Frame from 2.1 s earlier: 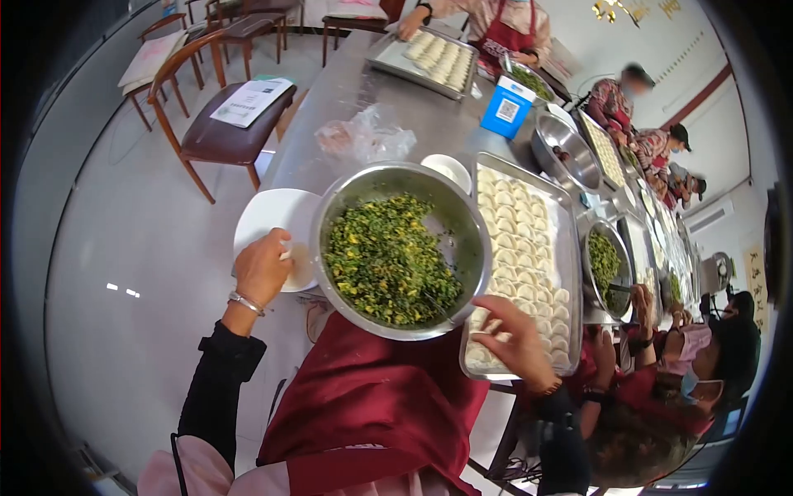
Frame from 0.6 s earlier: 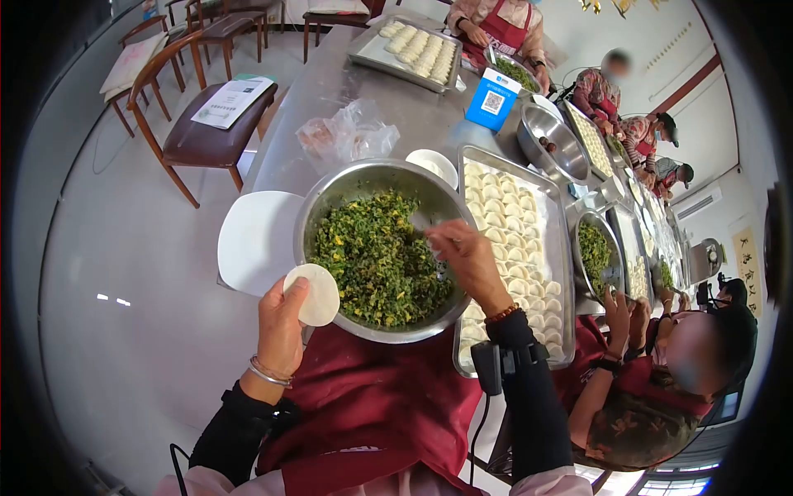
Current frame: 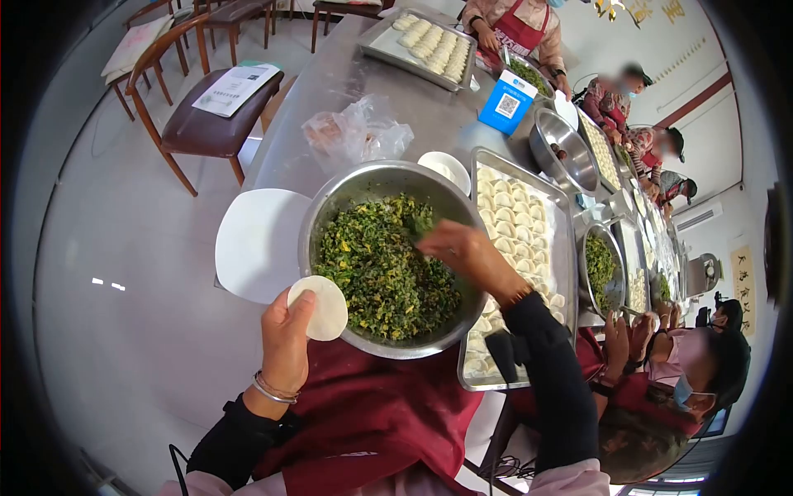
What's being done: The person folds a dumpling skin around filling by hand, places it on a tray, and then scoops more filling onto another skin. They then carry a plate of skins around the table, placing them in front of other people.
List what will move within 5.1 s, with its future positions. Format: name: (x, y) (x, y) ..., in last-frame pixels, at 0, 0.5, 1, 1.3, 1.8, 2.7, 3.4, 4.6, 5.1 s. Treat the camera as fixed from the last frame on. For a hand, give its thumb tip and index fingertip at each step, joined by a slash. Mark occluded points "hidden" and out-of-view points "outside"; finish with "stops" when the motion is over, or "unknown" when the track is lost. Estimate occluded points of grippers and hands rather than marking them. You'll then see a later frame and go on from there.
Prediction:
flat metal filling spatula: (426, 236) (434, 230) (453, 308) (450, 264) (461, 256) (439, 266) (426, 226) (411, 226) (443, 235)
right hand: (432, 254)/(424, 246) (447, 250)/(440, 241) (454, 316)/(446, 306) (448, 272)/(443, 264) (447, 259)/(442, 253) (442, 270)/(435, 262) (416, 233)/(413, 227) (411, 233)/(408, 224) (439, 237)/(440, 230)

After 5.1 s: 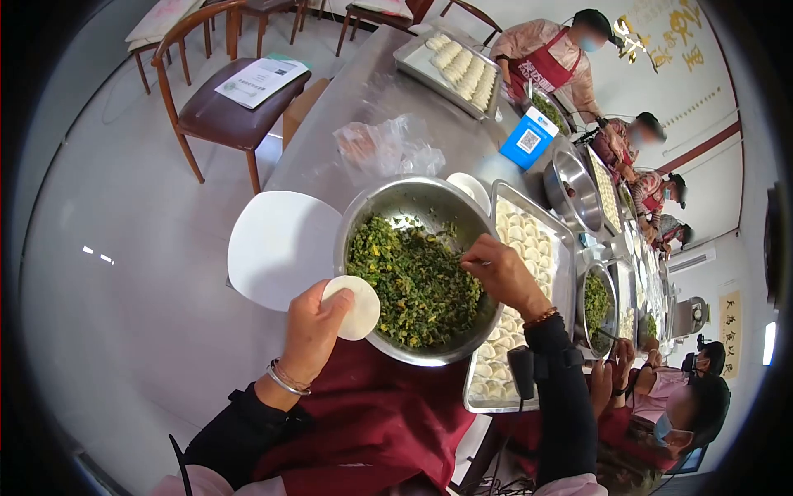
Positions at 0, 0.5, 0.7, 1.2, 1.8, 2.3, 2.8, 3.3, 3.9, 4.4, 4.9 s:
round dumpling skin: (351, 308) (351, 307) (351, 307) (351, 307) (349, 307) (351, 307) (374, 328) (429, 344) (422, 347) (422, 366) (414, 358)
flat metal filling spatula: (468, 259) (473, 250) (470, 243) (469, 251) (489, 271) (496, 305) (503, 310) (497, 352) (516, 358) (479, 352) (492, 392)
left hand: (348, 292)/(352, 292) (349, 292)/(353, 292) (347, 292)/(353, 292) (348, 293)/(355, 292) (348, 292)/(354, 291) (350, 296)/(354, 286) (373, 312)/(380, 302) (416, 330)/(435, 316) (403, 329)/(428, 318) (402, 344)/(434, 337) (392, 341)/(422, 330)
right hand: (465, 261)/(467, 255) (472, 255)/(472, 248) (473, 250)/(472, 244) (466, 248)/(466, 245) (486, 276)/(484, 270) (506, 296)/(490, 298) (519, 304)/(503, 302) (510, 346)/(495, 341) (522, 359)/(511, 349) (510, 344)/(493, 343) (499, 386)/(493, 378)

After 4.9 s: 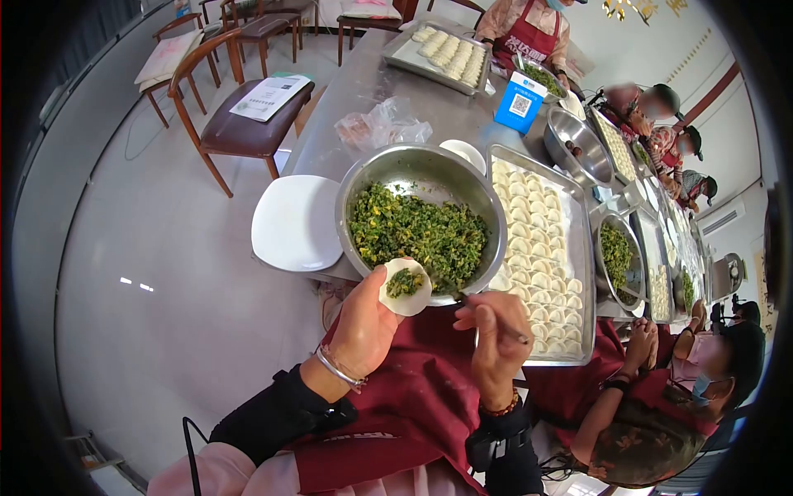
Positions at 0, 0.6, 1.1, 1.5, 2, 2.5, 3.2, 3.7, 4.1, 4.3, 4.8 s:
round dumpling skin: (404, 286) (415, 300) (409, 293) (419, 304) (407, 297) (411, 290) (414, 319) (416, 329) (409, 313) (401, 298) (404, 301)
flat metal filling spatula: (478, 311) (427, 305) (423, 350) (457, 301) (472, 316) (488, 275) (473, 304) (462, 315) (467, 307) (473, 314) (437, 342)
left hand: (379, 268)/(410, 262) (393, 282)/(423, 281) (390, 276)/(418, 273) (391, 275)/(427, 273) (379, 272)/(419, 271) (386, 264)/(421, 264) (392, 288)/(429, 292) (399, 303)/(432, 307) (386, 289)/(420, 289) (377, 277)/(412, 272) (382, 281)/(415, 276)
right hand: (484, 304)/(477, 296) (433, 342)/(426, 314) (438, 384)/(419, 369) (495, 311)/(482, 299) (512, 318)/(497, 311) (529, 273)/(515, 266) (509, 290)/(490, 292) (493, 299)/(477, 303) (499, 298)/(481, 297) (505, 325)/(491, 314) (441, 370)/(439, 354)

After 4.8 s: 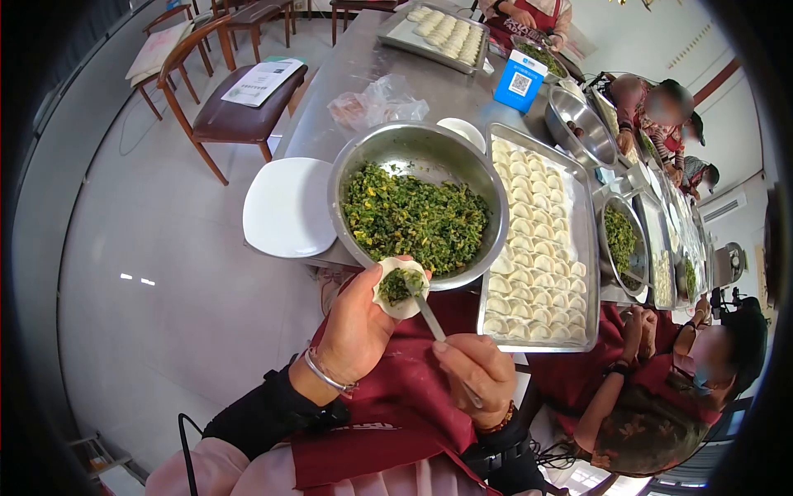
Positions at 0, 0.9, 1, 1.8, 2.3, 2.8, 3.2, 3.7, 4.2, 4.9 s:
round dumpling skin: (400, 286) (400, 299) (401, 299) (418, 321) (416, 340) (417, 352) (424, 350) (433, 354) (436, 364) (441, 374)
flat metal filling spatula: (436, 330) (475, 268) stops
left hand: (376, 265)/(412, 259) (377, 277)/(413, 273) (378, 278)/(413, 273) (398, 302)/(429, 294) (403, 320)/(434, 317) (435, 365)/(443, 337) (431, 361)/(442, 333) (443, 365)/(449, 328) (442, 374)/(454, 338) (443, 386)/(462, 344)
right hand: (441, 360)/(439, 344) (463, 275)/(467, 257) (473, 288)/(484, 268) (437, 338)/(442, 311) (429, 363)/(426, 350) (432, 355)/(437, 346) (450, 352)/(468, 330) (446, 359)/(454, 339) (446, 365)/(460, 353) (444, 379)/(461, 364)

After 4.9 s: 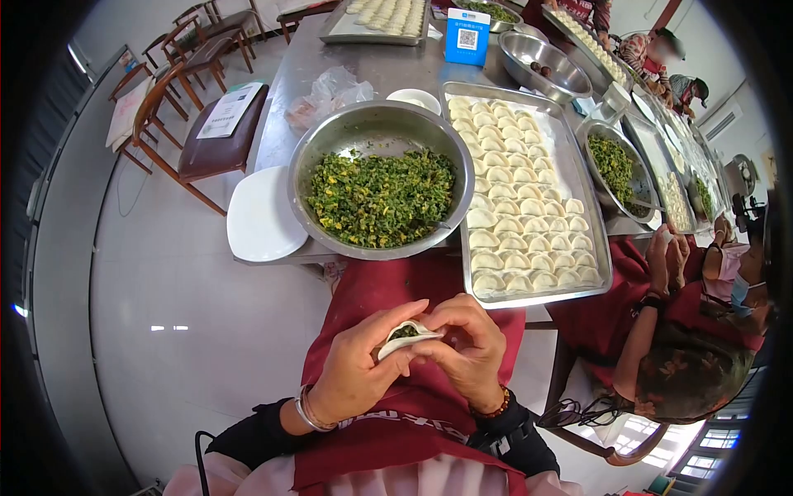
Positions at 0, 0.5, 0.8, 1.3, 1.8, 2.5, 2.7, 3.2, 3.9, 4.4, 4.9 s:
right hand: (411, 344)/(425, 325) (415, 348)/(419, 330) (413, 348)/(424, 327) (416, 341)/(425, 332) (408, 347)/(414, 335) (405, 349)/(412, 334) (409, 347)/(413, 335) (408, 349)/(417, 336) (404, 351)/(410, 335) stops

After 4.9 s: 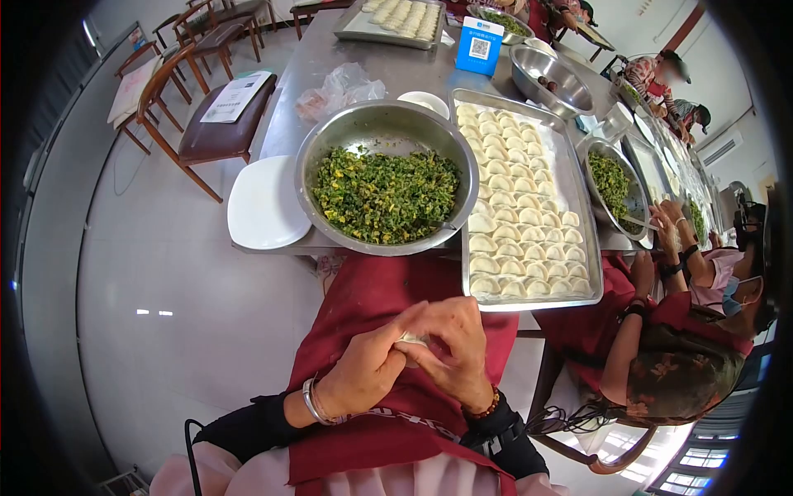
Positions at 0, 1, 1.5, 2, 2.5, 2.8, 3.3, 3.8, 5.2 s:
round dumpling skin: (410, 343) (416, 353) (418, 352) (403, 332) (390, 329) (395, 336) (415, 357) (432, 366) (430, 350)
left hand: (400, 351)/(419, 305) (414, 351)/(421, 342) (416, 349)/(410, 344) (395, 330)/(399, 327) (387, 325)/(393, 326) (388, 327)/(395, 332) (415, 353)/(425, 351) (444, 367)/(449, 367) (431, 362)/(437, 348)
right hand: (403, 343)/(409, 332) (410, 344)/(409, 332) (415, 341)/(412, 327) (401, 319)/(402, 309) (381, 309)/(386, 307) (394, 318)/(387, 314) (420, 334)/(410, 320) (434, 345)/(424, 327) (426, 352)/(422, 333)

